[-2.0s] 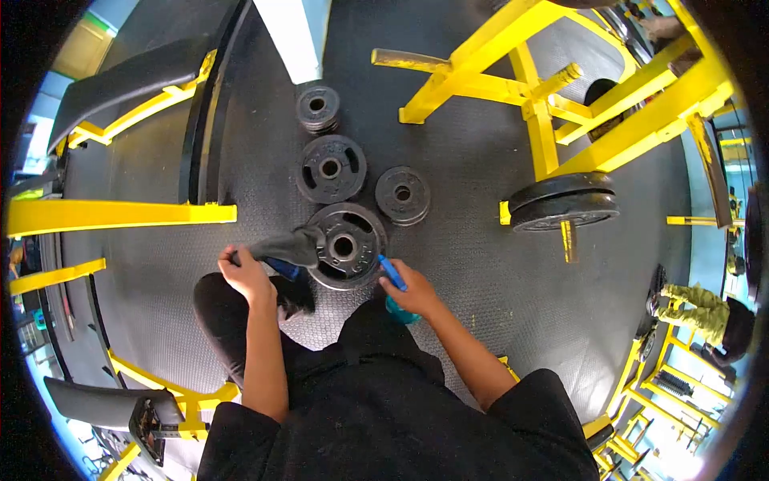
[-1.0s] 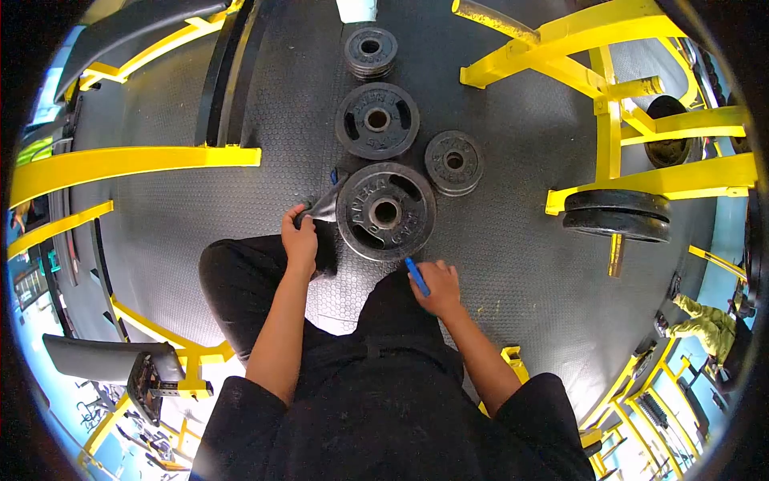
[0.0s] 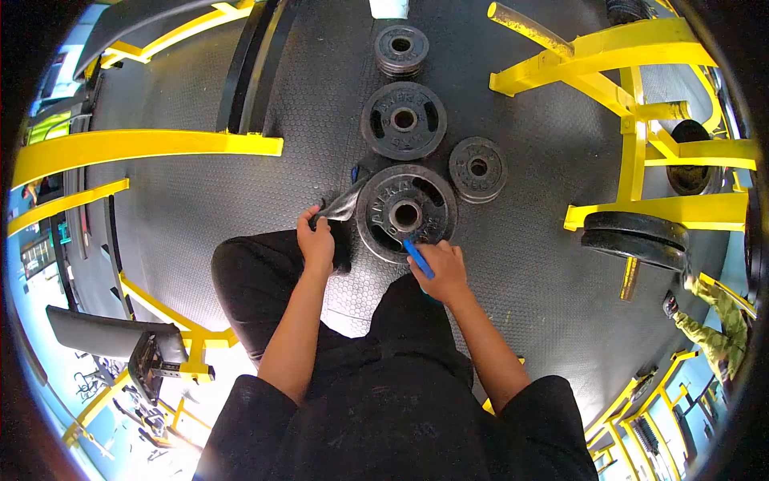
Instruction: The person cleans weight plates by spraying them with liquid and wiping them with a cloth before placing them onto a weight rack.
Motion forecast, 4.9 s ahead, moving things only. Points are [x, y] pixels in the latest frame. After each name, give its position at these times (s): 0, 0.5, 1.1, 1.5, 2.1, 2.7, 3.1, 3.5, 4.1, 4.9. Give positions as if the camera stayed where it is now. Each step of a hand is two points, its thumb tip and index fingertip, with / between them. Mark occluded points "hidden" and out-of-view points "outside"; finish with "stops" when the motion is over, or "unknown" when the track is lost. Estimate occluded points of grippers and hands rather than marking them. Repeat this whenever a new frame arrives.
blue and teal spray bottle: [421, 262] [465, 292] [429, 283] [436, 282] [478, 250] [483, 242] stops
blue and grey cloth: [342, 201] [345, 207] [346, 210] [344, 209] [351, 209] [354, 237] [435, 280] [461, 280] [431, 215] [394, 208]
left hand: [324, 219]/[319, 210] [326, 227]/[320, 218] [330, 228]/[326, 217] [328, 229]/[323, 218] [339, 227]/[332, 213] [345, 247]/[341, 220] [457, 362]/[486, 348] [406, 317]/[415, 292] [358, 243]/[361, 222] [355, 212]/[351, 188]
right hand: [413, 262]/[418, 250] [453, 288]/[458, 265] [421, 282]/[425, 264] [427, 279]/[433, 266] [483, 245]/[497, 240] [488, 249]/[505, 242] [456, 291]/[454, 278] [458, 272]/[460, 261] [444, 213]/[428, 199] [376, 219]/[385, 202]

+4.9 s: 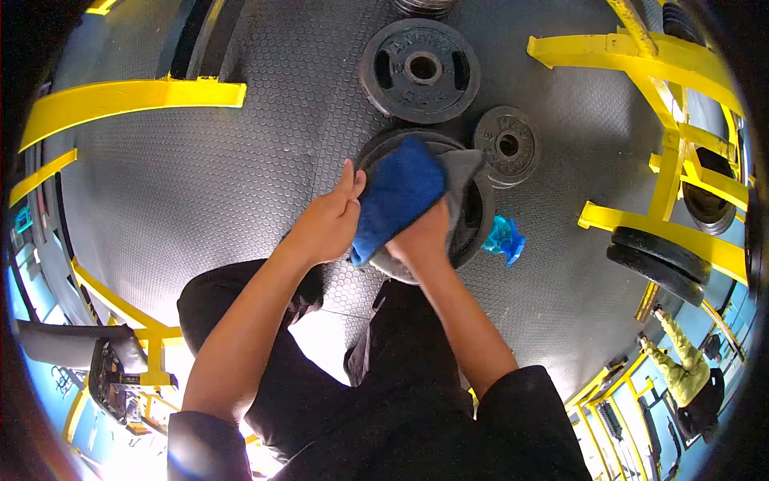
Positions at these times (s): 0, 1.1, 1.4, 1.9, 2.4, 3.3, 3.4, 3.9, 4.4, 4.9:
blue and grey cloth: [408, 195] [462, 245] [443, 199] [416, 195] [415, 266] [479, 218] [485, 244] [508, 328] [477, 234] [425, 185]
left hand: [353, 201]/[346, 160] [359, 204]/[346, 176] [355, 208]/[346, 181] [359, 215]/[337, 189] [347, 202]/[343, 184] [321, 198]/[334, 186] [350, 212]/[344, 190] [380, 199]/[359, 164] [380, 178]/[373, 152] [359, 174]/[357, 160]
right hand: [381, 209]/[393, 182] [446, 245]/[469, 227] [444, 164]/[453, 152] [427, 168]/[464, 136] [390, 264]/[428, 246] [511, 216]/[497, 211] [515, 247]/[504, 234] [491, 355]/[502, 318] [494, 208]/[499, 184] [398, 165]/[408, 153]

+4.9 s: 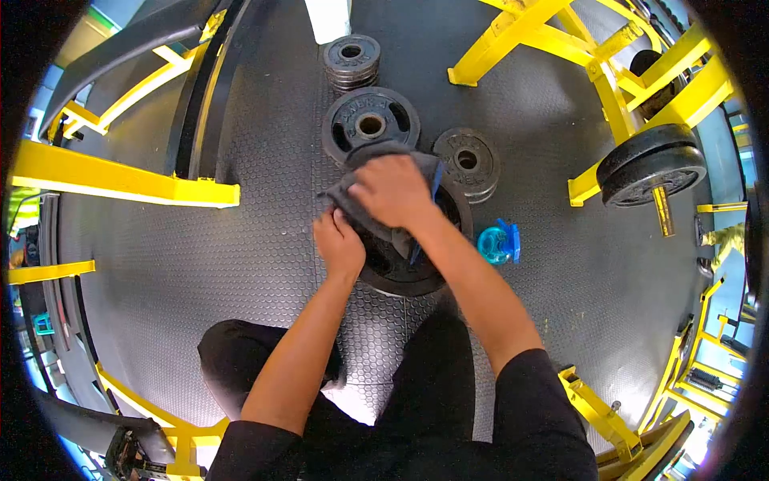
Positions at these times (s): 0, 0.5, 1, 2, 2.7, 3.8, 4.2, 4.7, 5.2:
blue and grey cloth: [387, 192] [444, 248] [370, 248] [433, 309] [442, 297] stops
left hand: [339, 215]/[335, 208] [337, 208]/[338, 202] [277, 205]/[306, 214] [396, 265]/[385, 235] [380, 297]/[380, 269] [366, 196]/[358, 205] [363, 190]/[354, 197] [353, 193]/[337, 167] [344, 193]/[356, 188]
right hand: [363, 190]/[370, 182] [440, 275]/[466, 252] [347, 271]/[335, 249] [447, 309]/[450, 302] [461, 231]/[451, 222] [434, 203]/[447, 185] [429, 198]/[446, 182] [428, 191]/[444, 173] [458, 278]/[469, 270]

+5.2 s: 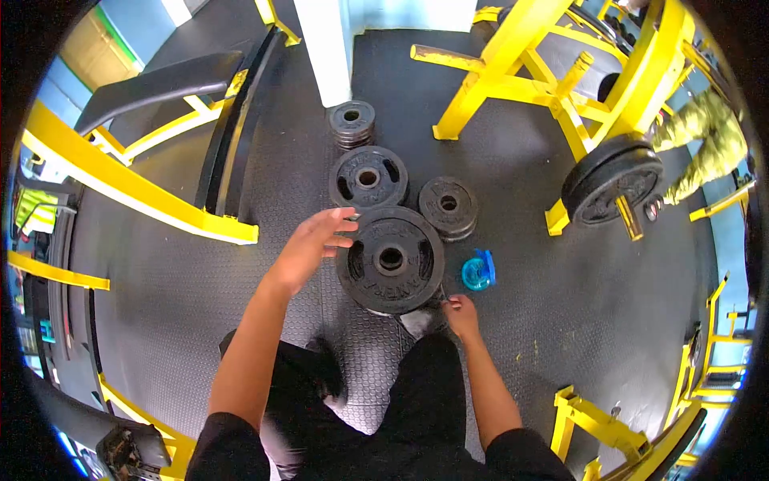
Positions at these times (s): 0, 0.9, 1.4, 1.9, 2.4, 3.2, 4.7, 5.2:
blue and grey cloth: [425, 317] [419, 324] [438, 301] [427, 280] [403, 231] [404, 272] [403, 235] [369, 225]
left hand: [342, 213]/[352, 215] [418, 304]/[409, 276] [437, 341]/[442, 328] [372, 280]/[357, 265] [357, 288]/[329, 261] [356, 288]/[329, 261] [355, 289]/[330, 265] [350, 286]/[332, 270]
right hand: [443, 300]/[453, 295] [443, 340]/[433, 329] [440, 338]/[438, 328] [407, 302]/[419, 282] [390, 250]/[398, 234] [398, 315]/[402, 304] [402, 235]/[418, 211] [335, 257]/[330, 230]

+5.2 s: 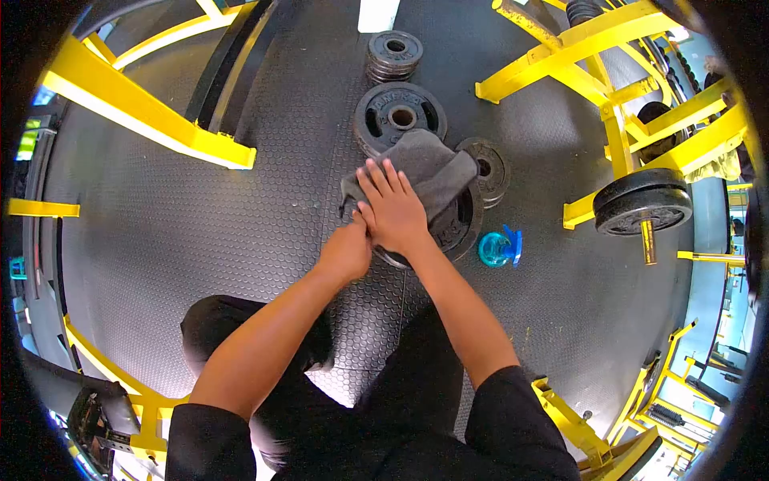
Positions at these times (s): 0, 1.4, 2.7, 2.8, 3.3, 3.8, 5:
blue and grey cloth: [418, 176] [470, 259] hidden hidden hidden hidden hidden
large black weight plate: [423, 212] [425, 207] [419, 246] [431, 248] hidden hidden hidden
left hand: [371, 242]/[350, 218] [390, 229]/[356, 194] [375, 219]/[352, 198] [384, 201]/[355, 175] unknown
right hand: [363, 205]/[363, 171] [476, 261]/[482, 261] [481, 244]/[495, 244] [510, 259]/[522, 258] unknown

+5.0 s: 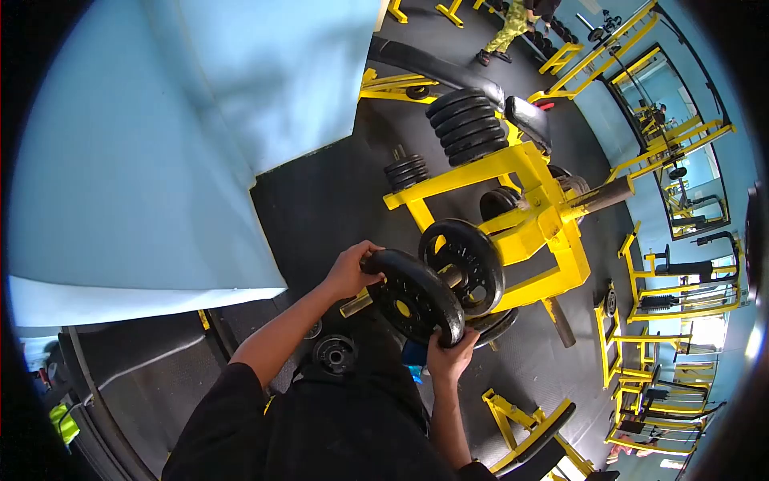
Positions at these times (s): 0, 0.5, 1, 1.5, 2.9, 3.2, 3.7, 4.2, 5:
blue and teal spray bottle: [415, 374] [415, 374] [415, 374] [415, 374] [415, 374] [415, 374] [415, 374] [415, 374] [416, 433]
blue and grey cloth: [416, 352] [449, 344] [459, 356] [460, 403] [436, 442] [426, 432] [385, 427] [385, 427] hidden
large black weight plate: [411, 299] [444, 281] [449, 279] stops
left hand: [382, 276]/[381, 252] [421, 251]/[414, 212] [432, 253]/[427, 221] [401, 338]/[401, 310] [342, 473]/[336, 467] [355, 476]/[348, 471] [394, 437]/[384, 425] [384, 432]/[378, 423] [419, 433]/[406, 425]
right hand: [438, 332]/[462, 330] [461, 323]/[504, 316] [481, 342]/[490, 340] [484, 397]/[490, 393] [443, 441]/[444, 433] [433, 435]/[435, 426] [387, 426]/[388, 417] [414, 382]/[419, 372] [417, 437]/[413, 423]

